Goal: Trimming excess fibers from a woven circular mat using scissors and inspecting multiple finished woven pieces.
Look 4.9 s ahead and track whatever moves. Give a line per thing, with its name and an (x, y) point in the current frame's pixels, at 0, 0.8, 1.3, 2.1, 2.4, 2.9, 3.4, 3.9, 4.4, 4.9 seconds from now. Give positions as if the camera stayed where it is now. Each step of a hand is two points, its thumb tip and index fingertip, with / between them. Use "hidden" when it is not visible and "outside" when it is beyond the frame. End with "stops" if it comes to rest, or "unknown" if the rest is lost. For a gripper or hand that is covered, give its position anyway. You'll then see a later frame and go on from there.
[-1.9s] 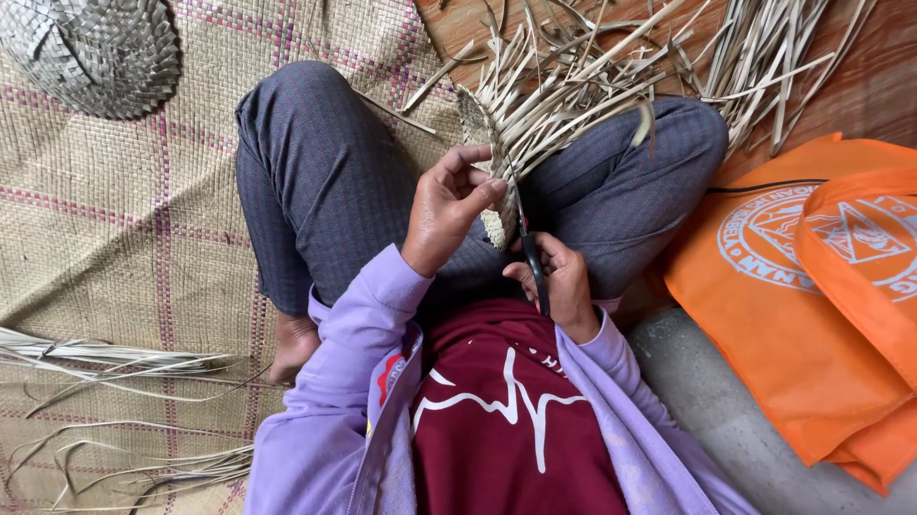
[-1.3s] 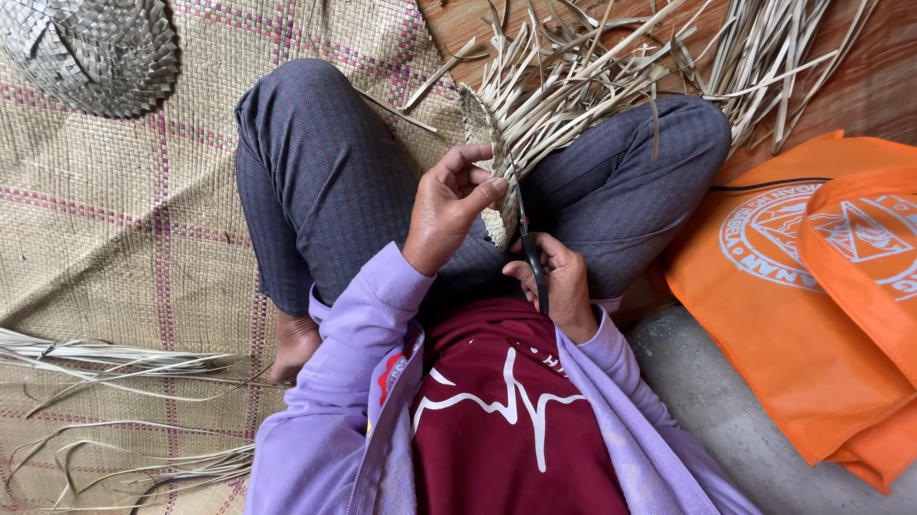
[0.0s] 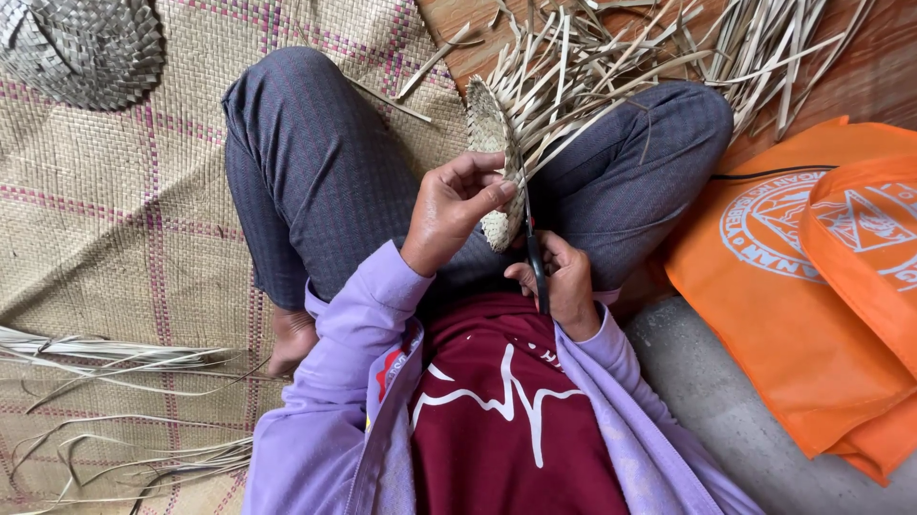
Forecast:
left hand: (512, 189)/(505, 161) (510, 184)/(502, 159) (508, 181)/(499, 161) (513, 192)/(506, 171) (495, 169)/(493, 167) (507, 199)/(505, 197) (502, 178)/(503, 186) stops
right hand: (505, 268)/(518, 251) (507, 266)/(521, 250) (506, 265)/(519, 253) (508, 264)/(522, 254) (507, 270)/(520, 249) (495, 273)/(525, 232) (508, 265)/(519, 244) (501, 265)/(520, 242) (504, 265)/(519, 249) (506, 264)/(519, 253)

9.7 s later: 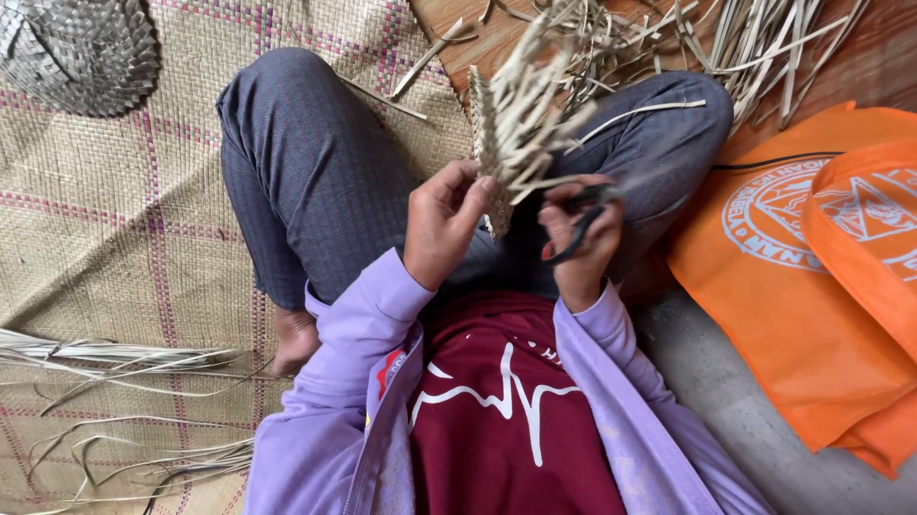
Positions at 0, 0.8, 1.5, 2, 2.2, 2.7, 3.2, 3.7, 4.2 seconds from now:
small round woven mat with loose fibers: (489, 152) (485, 154) (512, 158) (496, 147) (503, 156) (497, 154) (493, 157) (484, 161) (486, 163)
black-handled scissors: (609, 193) (552, 249) (595, 197) (592, 172) (623, 167) (541, 233) (526, 230) (528, 235) (532, 236)
left hand: (492, 180)/(494, 180) (482, 165)/(485, 163) (519, 194)/(521, 188) (513, 196)/(505, 162) (508, 185)/(493, 142) (486, 165)/(465, 152) (489, 170)/(468, 156) stops
right hand: (546, 200)/(588, 178) (530, 272)/(546, 234) (525, 208)/(571, 176) (518, 191)/(558, 177) (555, 177)/(584, 165) (513, 279)/(538, 228) (501, 271)/(528, 226) (507, 277)/(518, 239) (518, 280)/(523, 252)

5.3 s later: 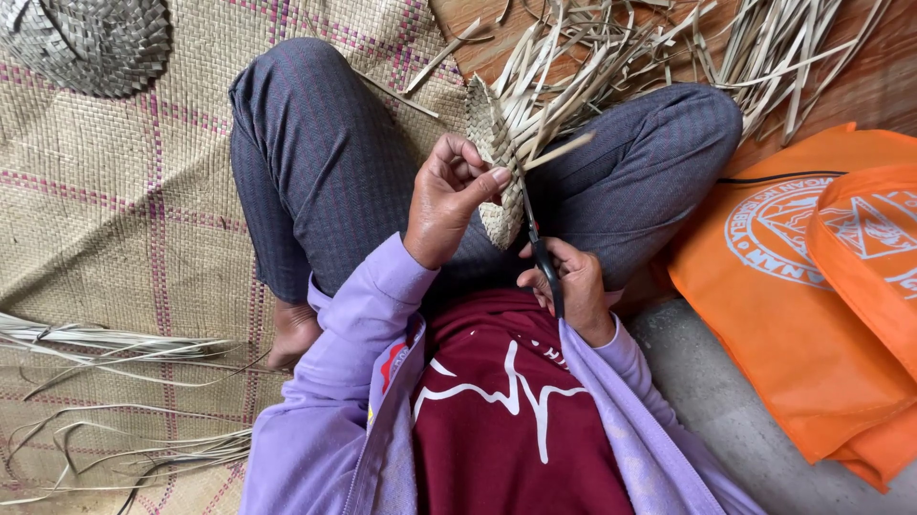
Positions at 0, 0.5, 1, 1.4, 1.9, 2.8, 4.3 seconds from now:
small round woven mat with loose fibers: (496, 160) (499, 160) (502, 164) (503, 164) (499, 167) (504, 172) (472, 152)
left hand: (503, 171)/(478, 162) (504, 172)/(481, 160) (506, 180)/(483, 160) (506, 181)/(484, 159) (498, 171)/(495, 169) (510, 188)/(505, 182) (507, 195)/(489, 168)
right hand: (517, 276)/(523, 255) (513, 275)/(523, 256) (513, 275)/(522, 256) (512, 275)/(521, 258) (507, 278)/(520, 256) (513, 275)/(527, 264) (498, 282)/(516, 246)

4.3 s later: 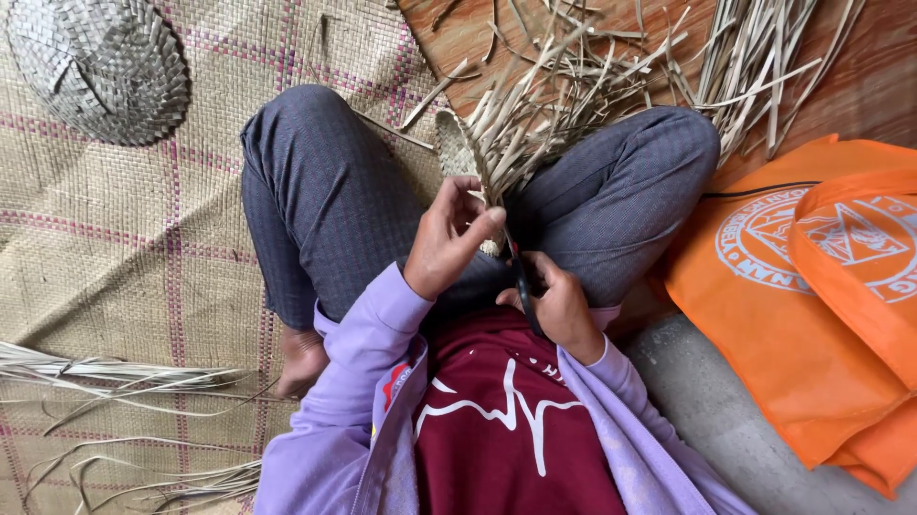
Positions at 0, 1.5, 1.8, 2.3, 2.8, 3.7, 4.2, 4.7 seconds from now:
small round woven mat with loose fibers: (467, 175) (490, 189) (489, 190) (489, 190) (490, 188) (494, 192) stops
left hand: (500, 214)/(484, 190) (493, 195)/(489, 189) (494, 193)/(488, 190) (495, 195)/(487, 190) (494, 192)/(486, 189) (506, 203)/(498, 194) (506, 203)/(498, 196) (501, 197)/(493, 196)
right hand: (494, 298)/(511, 263) (503, 301)/(516, 273) (505, 297)/(517, 275) (506, 295)/(515, 275) (508, 292)/(517, 272) (510, 290)/(523, 276) (511, 288)/(524, 280) (505, 293)/(519, 277)

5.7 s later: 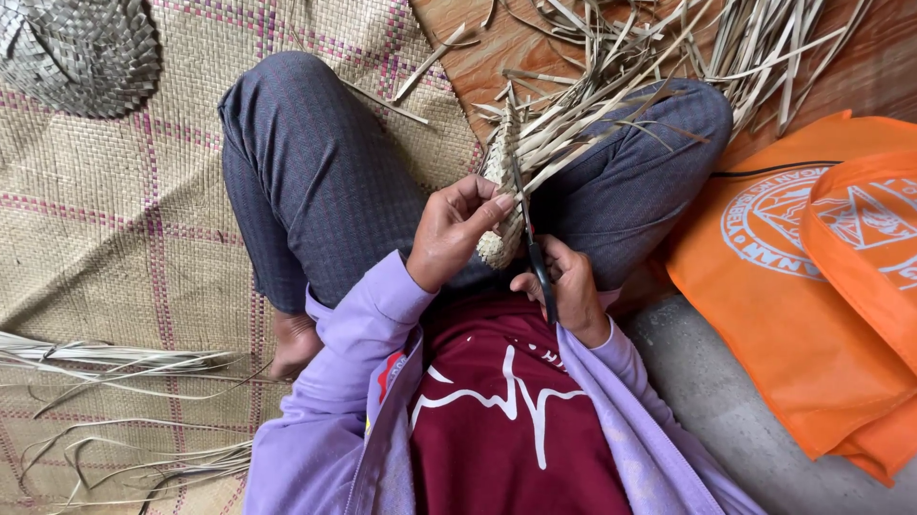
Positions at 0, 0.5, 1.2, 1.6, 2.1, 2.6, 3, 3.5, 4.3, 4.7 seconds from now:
small round woven mat with loose fibers: (502, 183) (497, 172) (484, 152) (486, 169) (473, 159) (500, 158) (491, 159) (495, 155) (449, 143) (489, 146)
black-handled scissors: (532, 240) (526, 238) (519, 240) (520, 235) (525, 236) (588, 173) (590, 175) (584, 206) (517, 235) (516, 226)
left hand: (511, 201)/(507, 206) (499, 188)/(496, 190) (481, 176)/(480, 183) (495, 184)/(496, 191) (498, 186)/(498, 189) (507, 195)/(506, 196) (504, 185)/(504, 192) (502, 175)/(500, 181) (465, 164)/(465, 171) (482, 170)/(488, 180)
right hand: (508, 275)/(523, 256) (505, 284)/(520, 254) (497, 286)/(512, 247) (491, 289)/(521, 233) (499, 282)/(517, 248) (513, 207)/(559, 174) (527, 185)/(564, 167) (548, 232)/(555, 202) (493, 288)/(523, 229) (492, 273)/(519, 224)

